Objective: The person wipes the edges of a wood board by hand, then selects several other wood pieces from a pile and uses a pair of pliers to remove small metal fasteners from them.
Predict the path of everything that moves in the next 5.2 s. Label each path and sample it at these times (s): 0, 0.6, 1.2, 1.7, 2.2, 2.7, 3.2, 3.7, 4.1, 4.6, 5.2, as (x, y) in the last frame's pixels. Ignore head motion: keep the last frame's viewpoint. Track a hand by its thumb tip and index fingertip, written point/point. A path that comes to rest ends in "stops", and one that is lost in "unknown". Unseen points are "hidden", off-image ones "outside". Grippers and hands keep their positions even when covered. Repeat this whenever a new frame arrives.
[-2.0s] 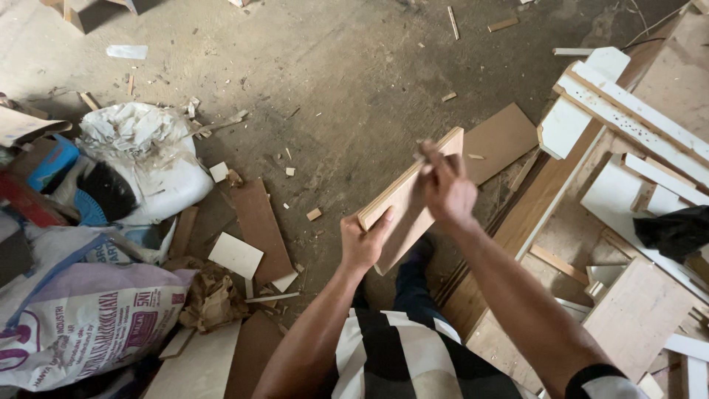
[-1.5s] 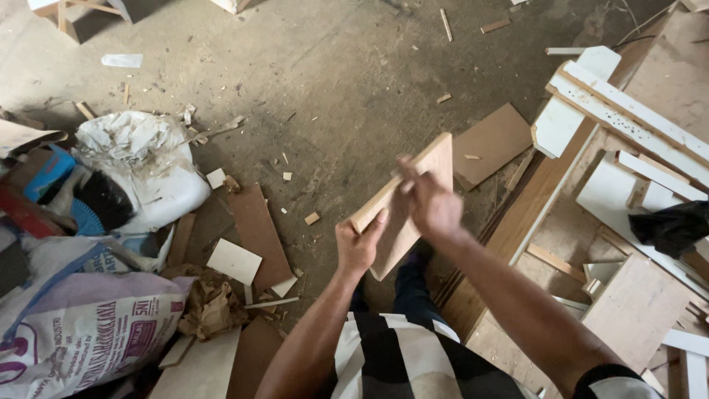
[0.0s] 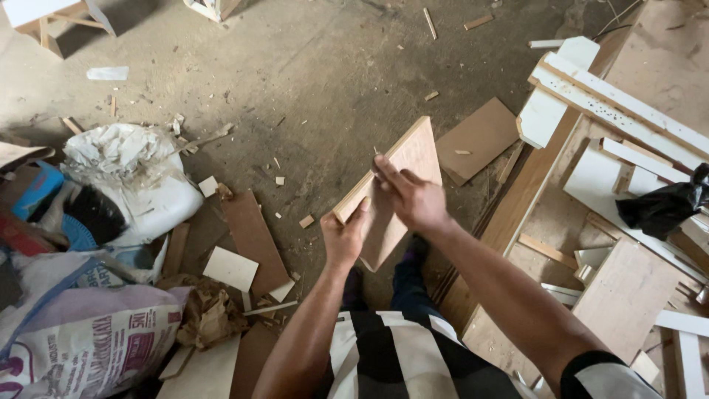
plain plywood board: (390, 194) (389, 191) (388, 191) (384, 197) (384, 189) (383, 193) (381, 194) (390, 185) (398, 201) (392, 218) (375, 208)
folded piece of sandpaper: (380, 163) (379, 160) (375, 168) (406, 140) (384, 153) (388, 149) (404, 131) (460, 104) (442, 110) (455, 123) (418, 143)
left hand: (362, 202)/(366, 202) (363, 202)/(367, 202) (363, 200)/(367, 210) (362, 204)/(364, 208) (352, 204)/(356, 199) (353, 205)/(356, 207) (353, 207)/(356, 205) (345, 207)/(350, 200) (333, 213)/(356, 203) (373, 199)/(372, 201) (344, 203)/(349, 209)
right hand: (392, 187)/(385, 169) (390, 180)/(381, 160) (379, 183)/(369, 167) (410, 153)/(409, 136) (399, 165)/(383, 157) (406, 167)/(390, 149) (408, 145)/(406, 127) (456, 124)/(464, 101) (448, 126)/(446, 106) (451, 135)/(459, 116) (429, 159)/(423, 146)

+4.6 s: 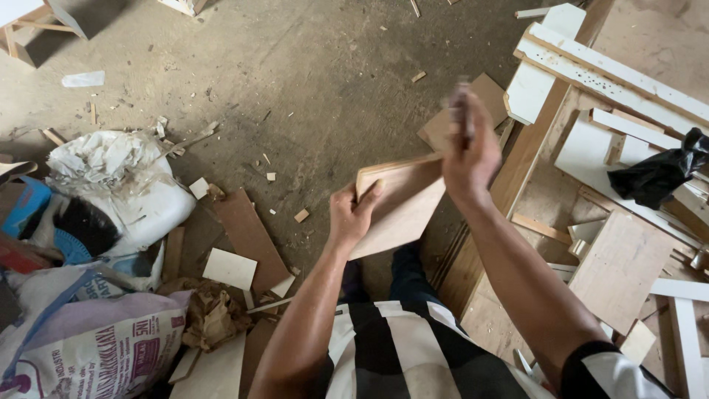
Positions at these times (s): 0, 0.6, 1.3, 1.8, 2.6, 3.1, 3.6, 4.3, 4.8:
plain plywood board: (399, 206) (381, 197) (401, 188) (366, 161) (392, 163) (381, 191) stops
folded piece of sandpaper: (461, 105) (424, 128) (424, 148) (424, 149) (475, 109) (464, 122) (407, 128) (418, 144) (382, 147)
left hand: (378, 187)/(378, 190) (349, 192)/(354, 198) (300, 186)/(366, 192) (326, 197)/(335, 184) (277, 232)/(342, 209) (357, 186)/(359, 195) (366, 188)/(369, 189) (371, 190)/(371, 185) (367, 192)/(364, 186)
right hand: (457, 118)/(465, 97) (436, 145)/(429, 131) (437, 161)/(439, 144) (437, 156)/(436, 143) (467, 123)/(456, 124) (452, 142)/(465, 127) (414, 150)/(420, 127) (420, 159)/(425, 138) (392, 169)/(390, 153)

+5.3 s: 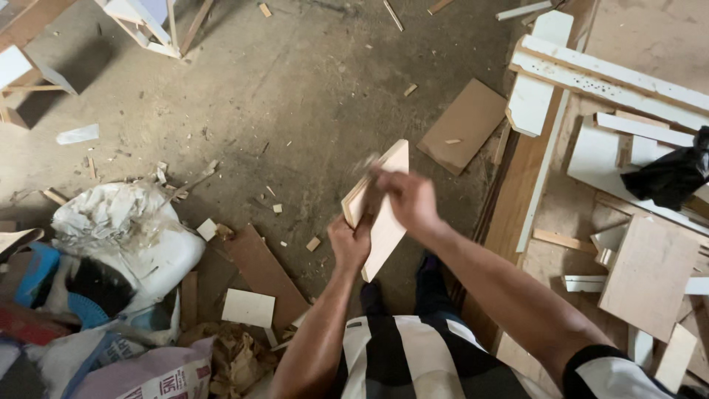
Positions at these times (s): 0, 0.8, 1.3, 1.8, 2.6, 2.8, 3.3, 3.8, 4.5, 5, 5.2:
folded piece of sandpaper: (370, 167) (363, 165) (368, 157) (364, 162) (359, 173) (375, 154) (379, 143) (378, 145) (366, 166) (379, 147) (381, 144)
right hand: (383, 183)/(376, 171) (381, 184)/(372, 180) (383, 177)/(372, 167) (384, 170)/(374, 162) (389, 172)/(378, 173) (392, 170)/(383, 167) (398, 160)/(386, 150) (398, 161)/(387, 152) (386, 170)/(377, 162) (396, 168)/(385, 164) (397, 162)/(386, 153)

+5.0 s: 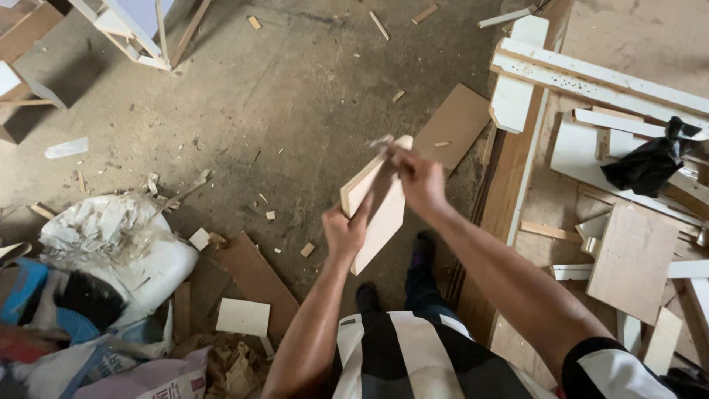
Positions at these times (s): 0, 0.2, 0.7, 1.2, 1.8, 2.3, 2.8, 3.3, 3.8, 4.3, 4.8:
plain plywood board: (377, 205) (377, 204) (377, 206) (377, 206) (379, 205) (382, 205) (383, 200) (394, 207) (418, 209) (453, 187) (492, 168)
folded piece of sandpaper: (382, 145) (384, 142) (361, 167) (387, 144) (392, 144) (399, 137) (375, 152) (404, 150) (459, 138) (490, 116) (554, 82)
left hand: (367, 197)/(367, 198) (366, 197)/(367, 199) (369, 197)/(365, 197) (367, 198)/(368, 195) (372, 198)/(372, 197) (373, 198)/(374, 199) (371, 194)/(371, 197) (378, 189)/(380, 192) (406, 187)/(407, 195) (442, 166)/(439, 164) (483, 146)/(473, 170)
right hand: (398, 167)/(387, 163) (399, 161)/(389, 151) (391, 174)/(380, 170) (398, 167)/(387, 158) (402, 164)/(392, 160) (410, 156)/(402, 146) (404, 162)/(395, 159) (425, 166)/(416, 147) (457, 169)/(451, 156) (486, 144)/(480, 131) (519, 119)/(516, 102)

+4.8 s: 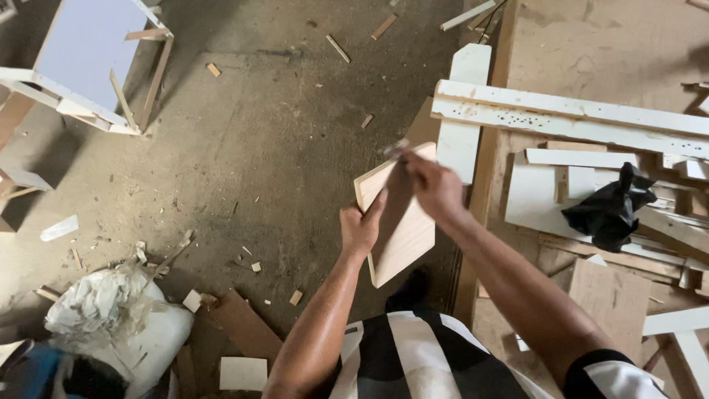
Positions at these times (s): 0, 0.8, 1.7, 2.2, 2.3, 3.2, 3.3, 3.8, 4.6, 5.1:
plain plywood board: (397, 214) (412, 172) (422, 82) (466, 78) (463, 76) (467, 35) (481, 32) outside (540, 2) (541, 2)
folded piece of sandpaper: (397, 151) (441, 89) outside (578, 90) (588, 89) (586, 68) stops
left hand: (382, 196)/(381, 217) (402, 150)/(405, 154) (428, 63)/(432, 67) (457, 67)/(456, 74) (453, 64)/(450, 74) (439, 31)/(436, 45) (443, 30)/(443, 40) (477, 8)/(477, 22) (491, 8)/(492, 9) (488, 8)/(493, 10)
right hand: (413, 164)/(405, 148) (451, 117)/(448, 94) (489, 62)/(500, 43) (555, 132)/(560, 129) (556, 132)/(565, 135) (491, 77)/(477, 83) (493, 83)/(480, 88) (523, 56)/(526, 73) outside outside

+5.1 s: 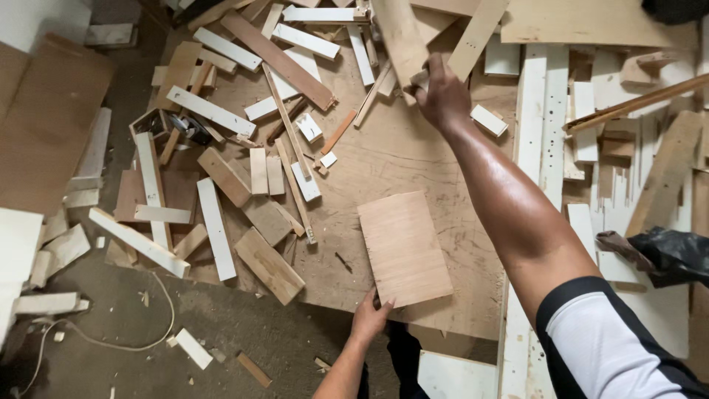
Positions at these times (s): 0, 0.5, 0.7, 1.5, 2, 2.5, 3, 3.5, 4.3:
wooden plank assembly with upright end pieces: (401, 39) (406, 189) (396, 269) outside outside outside outside outside outside
left hand: (393, 300)/(379, 284) (360, 277)/(371, 286) (354, 269)/(378, 273) (511, 398)/(500, 374) outside outside/(706, 344) outside/(695, 302) outside outside
right hand: (412, 83)/(428, 65) (479, 182)/(498, 176) (496, 256)/(509, 253) outside outside outside outside outside outside

